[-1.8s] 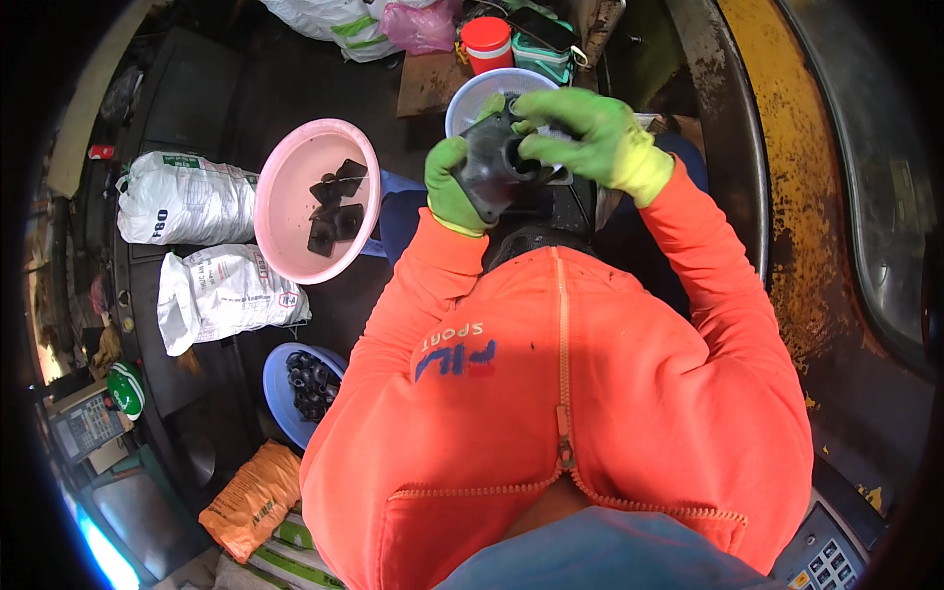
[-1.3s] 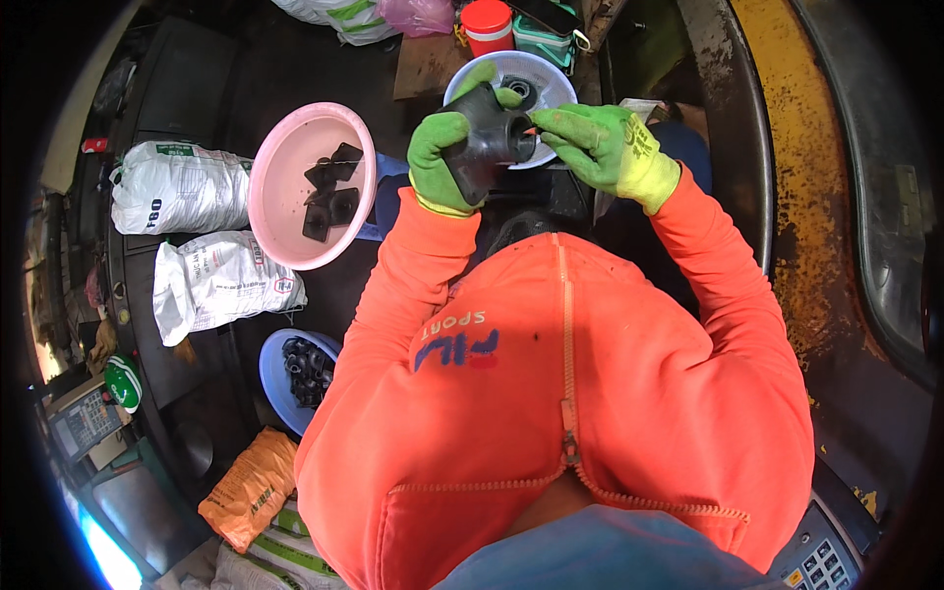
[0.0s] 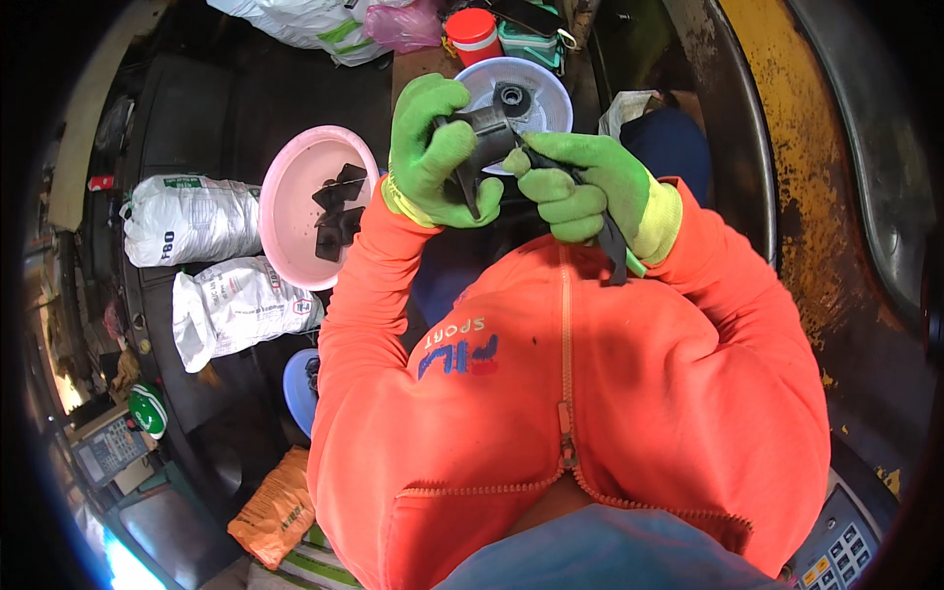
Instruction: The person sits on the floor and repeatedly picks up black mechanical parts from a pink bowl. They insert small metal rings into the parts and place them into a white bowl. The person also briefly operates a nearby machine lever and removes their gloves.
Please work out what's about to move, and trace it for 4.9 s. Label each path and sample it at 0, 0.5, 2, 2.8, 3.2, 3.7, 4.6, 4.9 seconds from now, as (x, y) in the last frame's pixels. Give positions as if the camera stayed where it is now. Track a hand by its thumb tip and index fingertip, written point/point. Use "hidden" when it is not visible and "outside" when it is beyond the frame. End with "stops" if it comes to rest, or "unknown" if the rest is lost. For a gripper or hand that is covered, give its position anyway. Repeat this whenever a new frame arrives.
black flanged plastic part: (479, 143) (384, 308) hidden hidden hidden hidden hidden hidden
black flanged plastic part: hidden (474, 146) (528, 121) (558, 146) (566, 180) (565, 119) (550, 191) (560, 127)
black-handled trimming knife: (578, 192) (603, 168) (581, 175) hidden hidden hidden hidden hidden
left hand: (495, 174)/(476, 119) (350, 317)/(364, 303) (535, 140)/(501, 99) (581, 167)/(557, 113) (569, 217)/(586, 167) (587, 157)/(559, 86) (543, 228)/(592, 170) (581, 163)/(560, 93)
right hand: (541, 130)/(524, 161) (586, 118)/(575, 128) (557, 116)/(551, 115) (541, 152)/(519, 114) (556, 233)/(523, 172) (544, 138)/(539, 92) (525, 228)/(502, 168) (534, 148)/(528, 98)

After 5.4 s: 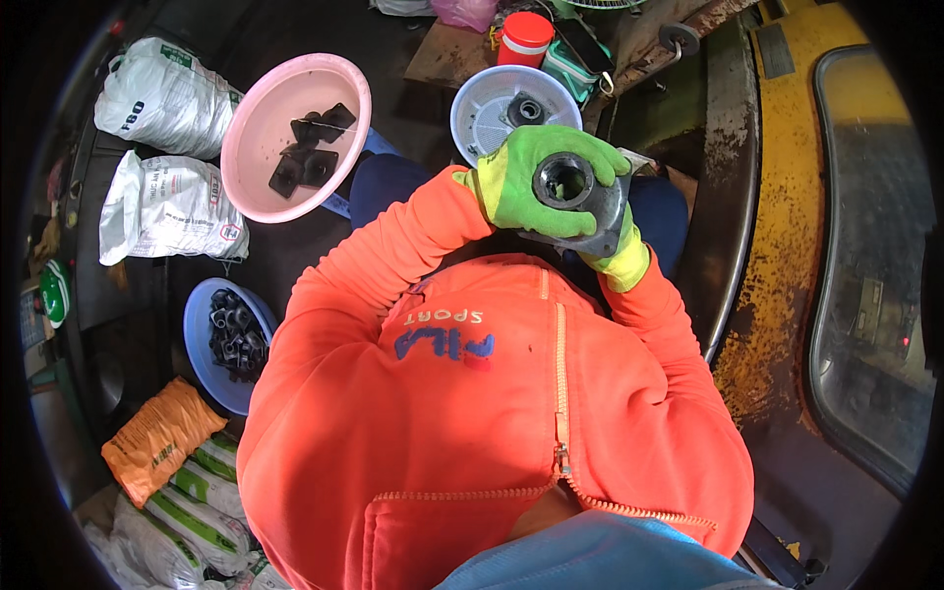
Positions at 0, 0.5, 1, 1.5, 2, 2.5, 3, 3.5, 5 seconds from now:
black flanged plastic part: (572, 192) (548, 224) (591, 170) (580, 197) (543, 173) (559, 129) (503, 135) (505, 138) (522, 158)
black-handled trimming knife: hidden hidden hidden hidden (570, 237) (597, 192) (578, 138) (555, 143) (558, 158)
left hand: (579, 228)/(608, 179) (536, 269)/(612, 234) (608, 204)/(610, 143) (590, 235)/(614, 183) (573, 206)/(599, 161) (550, 141)/(549, 94) (482, 100)/(527, 103) (488, 112)/(528, 97) (453, 107)/(529, 86)
right hand: (531, 227)/(541, 164) (533, 252)/(518, 188) (615, 167)/(594, 122) (538, 238)/(542, 173) (579, 178)/(546, 194) (599, 137)/(584, 128) (579, 148)/(576, 129) (563, 160)/(556, 136) (564, 151)/(545, 118)

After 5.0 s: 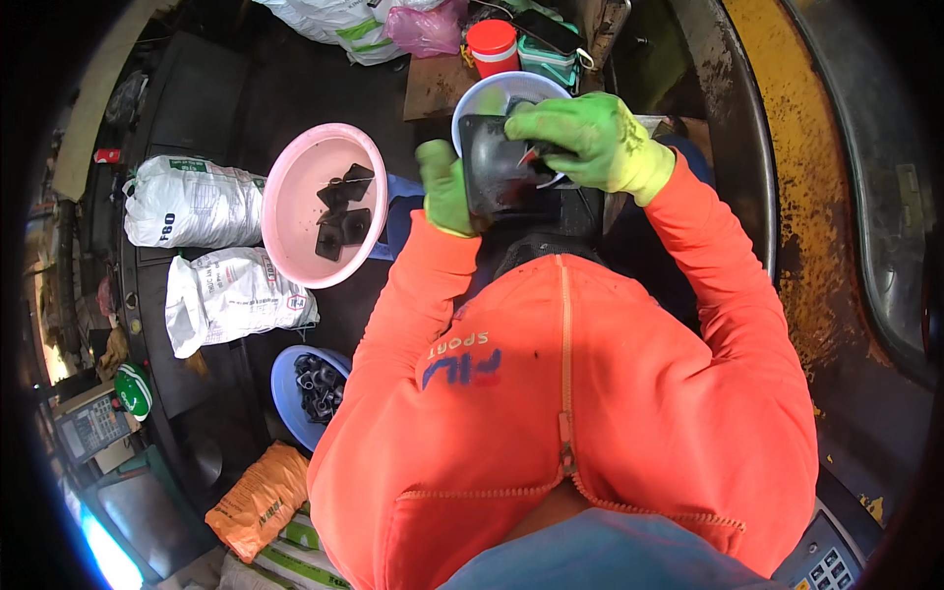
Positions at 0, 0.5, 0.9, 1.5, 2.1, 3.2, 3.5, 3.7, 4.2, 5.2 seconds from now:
black flanged plastic part: (504, 164) (487, 146) (472, 139) (476, 136) (452, 139) hidden hidden hidden hidden hidden
black flanged plastic part: (526, 108) (526, 108) (526, 108) (526, 108) (526, 108) (526, 108) (526, 108) (526, 108) (533, 101) (583, 143)
black-handled trimming knife: (537, 152) (538, 128) (531, 147) (560, 208) (600, 107) (587, 104) (610, 109) (623, 112) (631, 117) hidden
left hand: (421, 144)/(491, 94) (457, 132)/(497, 88) (447, 144)/(477, 73) (498, 177)/(444, 73) (443, 145)/(435, 85) (333, 354)/(332, 345) (370, 190)/(375, 169) (494, 116)/(486, 103) (541, 112)/(522, 90) (600, 157)/(590, 119)
right hand: (543, 142)/(506, 121) (550, 137)/(534, 116) (539, 157)/(523, 139) (534, 159)/(524, 182) (583, 77)/(570, 77) (575, 76)/(567, 82) (609, 86)/(599, 74) (620, 91)/(614, 73) (625, 99)/(620, 91) (560, 170)/(556, 123)

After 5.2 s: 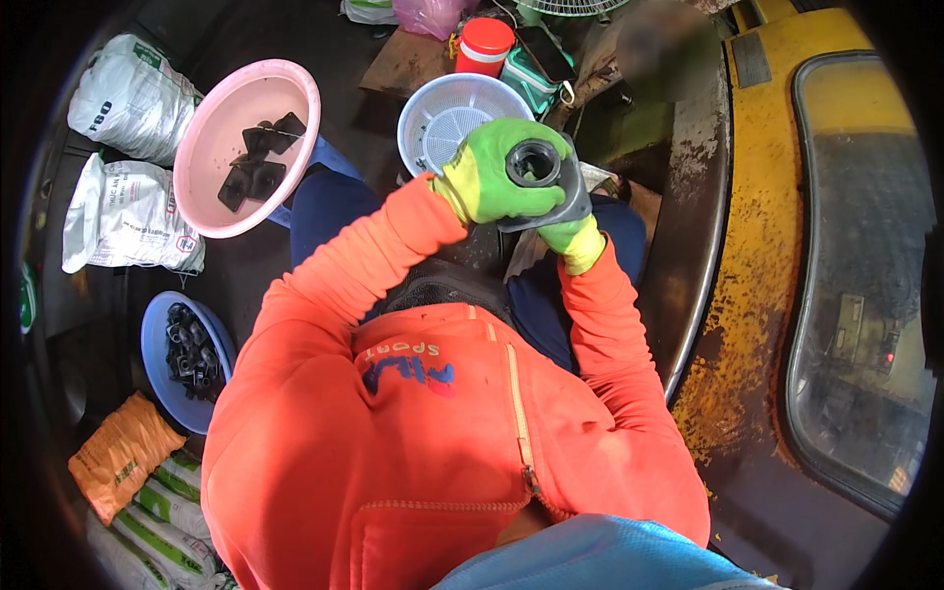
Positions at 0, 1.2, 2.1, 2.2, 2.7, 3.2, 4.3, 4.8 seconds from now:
black flanged plastic part: (541, 178) (534, 201) (535, 188) (536, 190) (514, 213) (487, 124) (452, 161) (454, 135)
black-handled trimming knife: hidden hidden hidden hidden hidden (553, 167) (504, 163) (492, 163)
left hand: (554, 200)/(560, 156) (530, 232)/(557, 194) (542, 215)/(556, 173) (539, 219)/(556, 178) (503, 223)/(542, 190) (475, 100)/(483, 89) (445, 120)/(483, 123) (446, 129)/(469, 78)
right hand: (502, 198)/(518, 147) (498, 243)/(499, 174) (496, 204)/(502, 161) (497, 211)/(501, 165) (506, 228)/(484, 207) (559, 140)/(534, 139) (512, 175)/(503, 154) (493, 172)/(488, 149)

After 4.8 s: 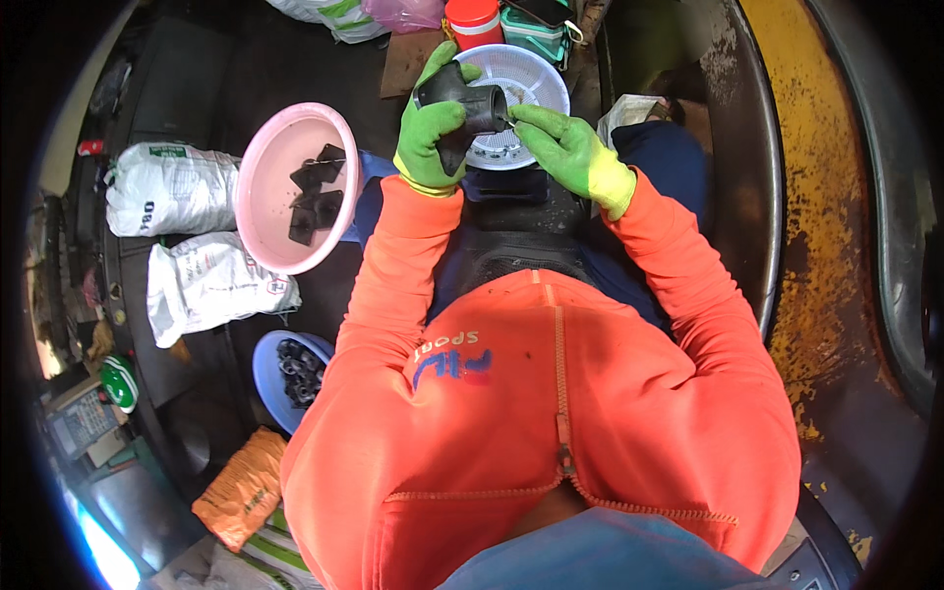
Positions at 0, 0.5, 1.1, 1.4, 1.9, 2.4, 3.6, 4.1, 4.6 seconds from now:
black flanged plastic part: (462, 112) (470, 117) (490, 149) (463, 138) (451, 127) (456, 115) hidden hidden hidden
black-handled trimming knife: (513, 124) (539, 164) (518, 145) (522, 114) (501, 129) (500, 136) (517, 158) (535, 91) outside
left hand: (446, 110)/(452, 56) (485, 138)/(449, 63) (427, 116)/(491, 96) (440, 122)/(471, 86) (435, 138)/(450, 61) (476, 143)/(432, 51) (282, 316)/(282, 302) (552, 105)/(555, 113) (601, 7)/outside
right hand: (517, 132)/(505, 113) (523, 139)/(497, 154) (529, 141)/(505, 116) (530, 121)/(514, 100) (513, 139)/(497, 119) (507, 143)/(488, 155) (489, 130)/(485, 129) (819, 388)/(857, 357) unknown

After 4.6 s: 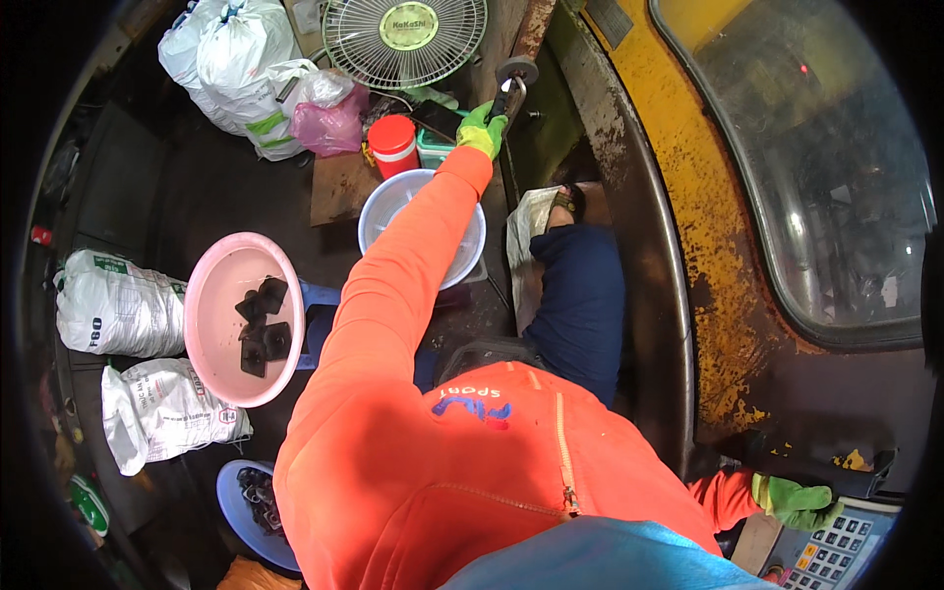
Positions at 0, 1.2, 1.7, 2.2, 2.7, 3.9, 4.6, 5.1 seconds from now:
yellow sliding machine door with window: (789, 199) (789, 199) (789, 199) (789, 199) (789, 199) outside (768, 96) (800, 146)
black flanged plastic part: hidden hidden (897, 231) (900, 244) hidden (249, 319) (278, 317) (278, 317)
left hand: (505, 119)/(493, 101) (461, 221)/(461, 212) (499, 230)/(501, 220) (504, 222)/(504, 212) (633, 181)/(647, 173) (275, 284)/(275, 278) (721, 280)/(732, 210) (775, 398)/(766, 393)
right hand: (827, 480)/(842, 489) (861, 125)/(855, 120) (879, 214)/(881, 221) (892, 258)/(890, 253) (830, 152)/(831, 133) (708, 61)/(723, 61) (496, 244)/(511, 212) (617, 324)/(629, 302)

